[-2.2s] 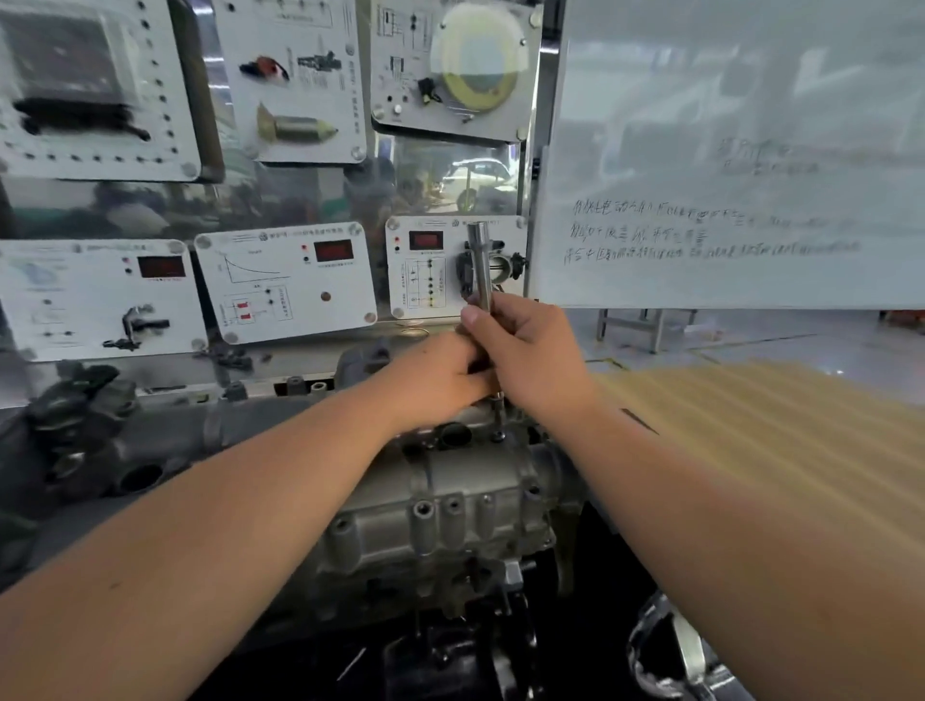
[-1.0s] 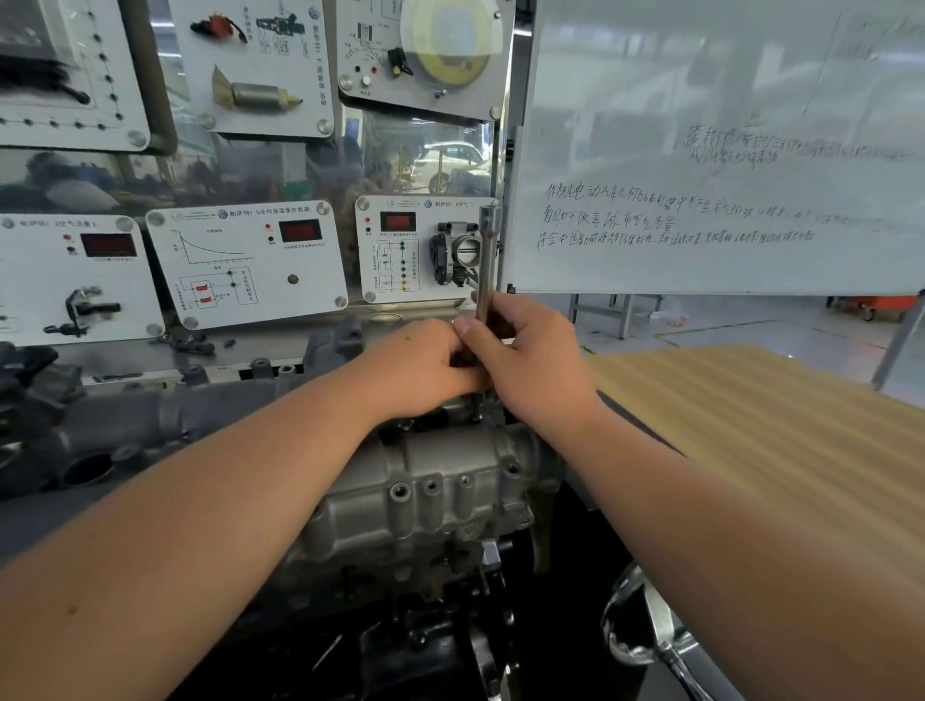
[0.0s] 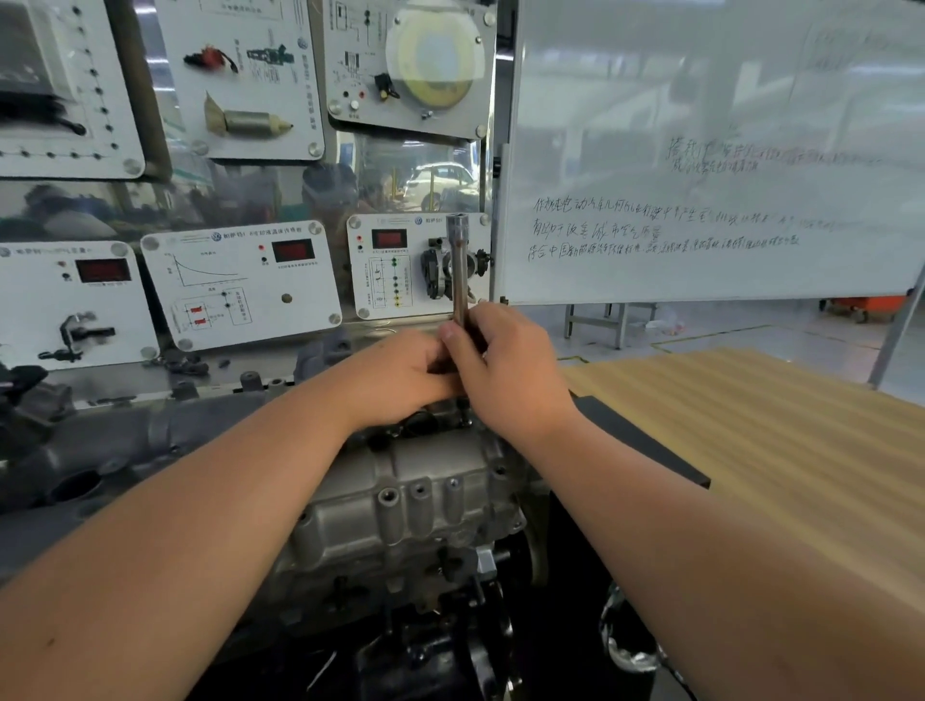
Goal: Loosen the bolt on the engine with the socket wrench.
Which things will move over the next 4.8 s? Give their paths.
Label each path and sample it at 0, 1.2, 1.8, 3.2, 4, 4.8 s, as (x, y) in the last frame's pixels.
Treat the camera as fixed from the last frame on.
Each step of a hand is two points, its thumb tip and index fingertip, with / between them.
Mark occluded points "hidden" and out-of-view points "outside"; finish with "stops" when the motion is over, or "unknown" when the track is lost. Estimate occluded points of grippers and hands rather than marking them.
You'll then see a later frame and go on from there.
left hand: (475, 382)/(485, 395) (475, 380)/(479, 382) (474, 373)/(475, 385) (471, 372)/(469, 382) (450, 378)/(465, 378) (477, 372)/(485, 376)
right hand: (451, 324)/(474, 349) (453, 315)/(483, 359) (458, 321)/(473, 355) (459, 319)/(480, 353) (435, 326)/(453, 327) (455, 318)/(475, 353)

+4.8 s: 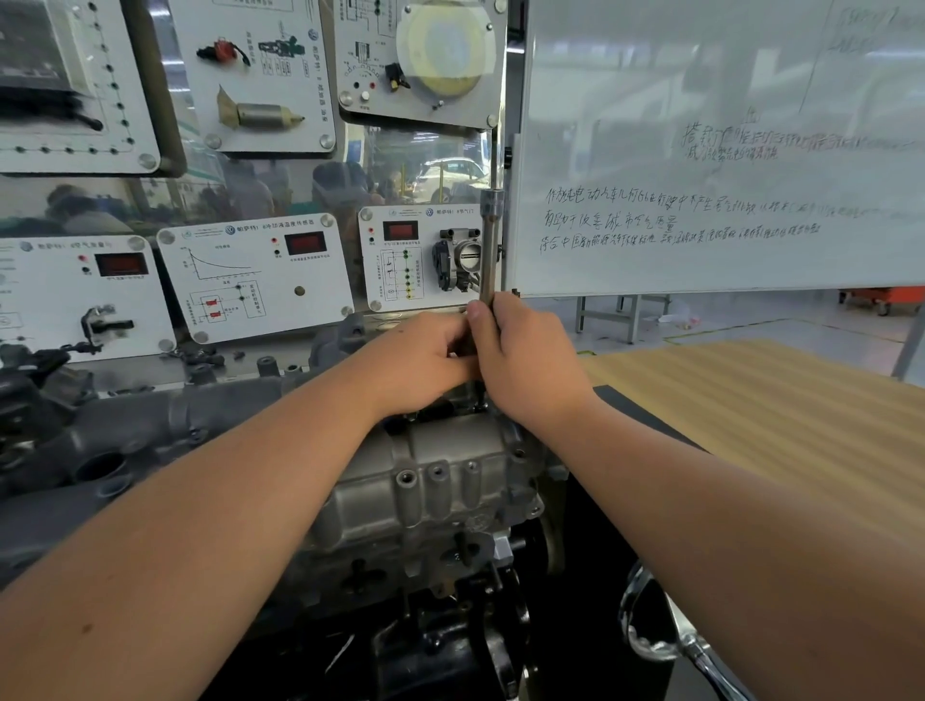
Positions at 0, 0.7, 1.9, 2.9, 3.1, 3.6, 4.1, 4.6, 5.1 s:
left hand: (492, 358)/(501, 361) (478, 361)/(498, 362) (478, 359)/(488, 360) (476, 362)/(481, 367) (479, 352)/(488, 362) stops
right hand: (470, 303)/(491, 338) (454, 310)/(478, 320) (466, 307)/(479, 324) (459, 306)/(485, 319) (469, 302)/(494, 337) (468, 303)/(493, 334) (467, 303)/(489, 328) (469, 302)/(495, 333) (466, 302)/(494, 338)

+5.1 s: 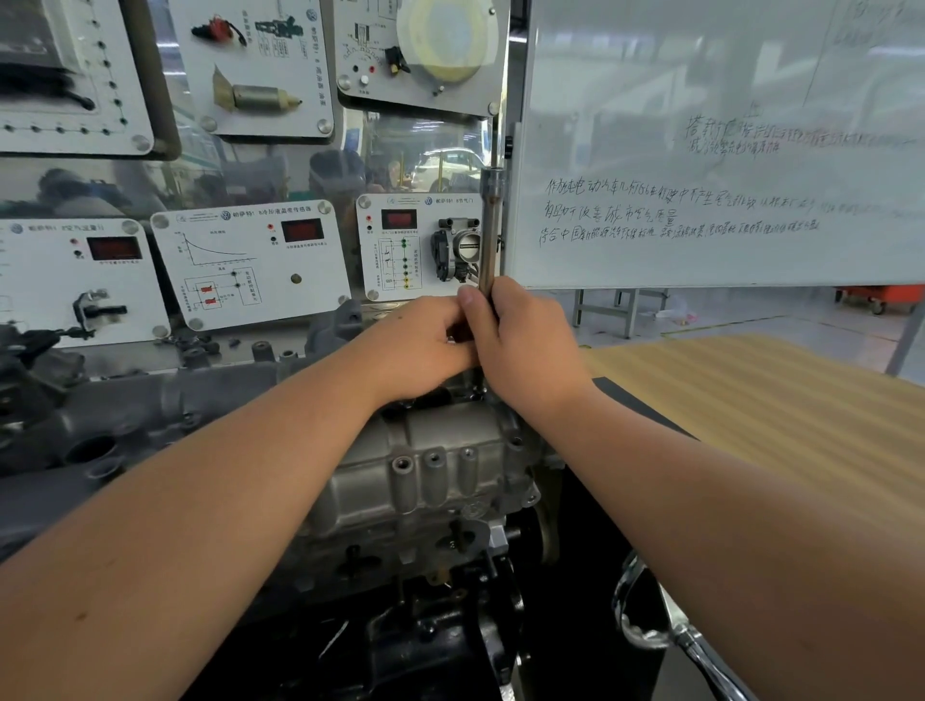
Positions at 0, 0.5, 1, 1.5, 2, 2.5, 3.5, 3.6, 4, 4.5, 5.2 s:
left hand: (475, 343)/(486, 347) (467, 341)/(469, 353) (476, 344)/(490, 344) (474, 349)/(484, 352) (486, 344)/(503, 355) (482, 345)/(505, 354) (481, 346)/(488, 352) stops
right hand: (465, 288)/(492, 325) (459, 292)/(470, 305) (465, 289)/(492, 319) (457, 289)/(484, 313) (467, 287)/(486, 316) (473, 287)/(491, 317) (470, 291)/(488, 321) (462, 293)/(483, 313) (470, 294)/(486, 320) (474, 290)/(495, 322) (455, 299)/(477, 308)

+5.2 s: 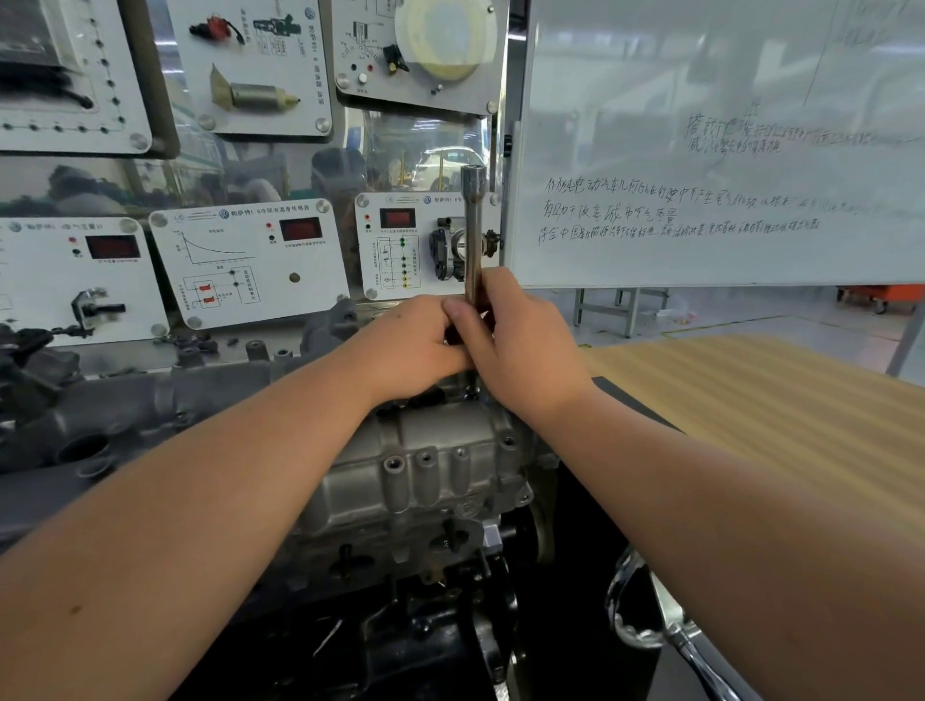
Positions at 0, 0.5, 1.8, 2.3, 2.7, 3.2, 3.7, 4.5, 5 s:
left hand: (468, 350)/(478, 352) (468, 353)/(480, 352) (470, 348)/(477, 353) (474, 351)/(499, 351) (475, 348)/(490, 347) (463, 350)/(473, 353) (466, 350)/(485, 351) (461, 353)/(476, 359) (474, 350)/(493, 352)

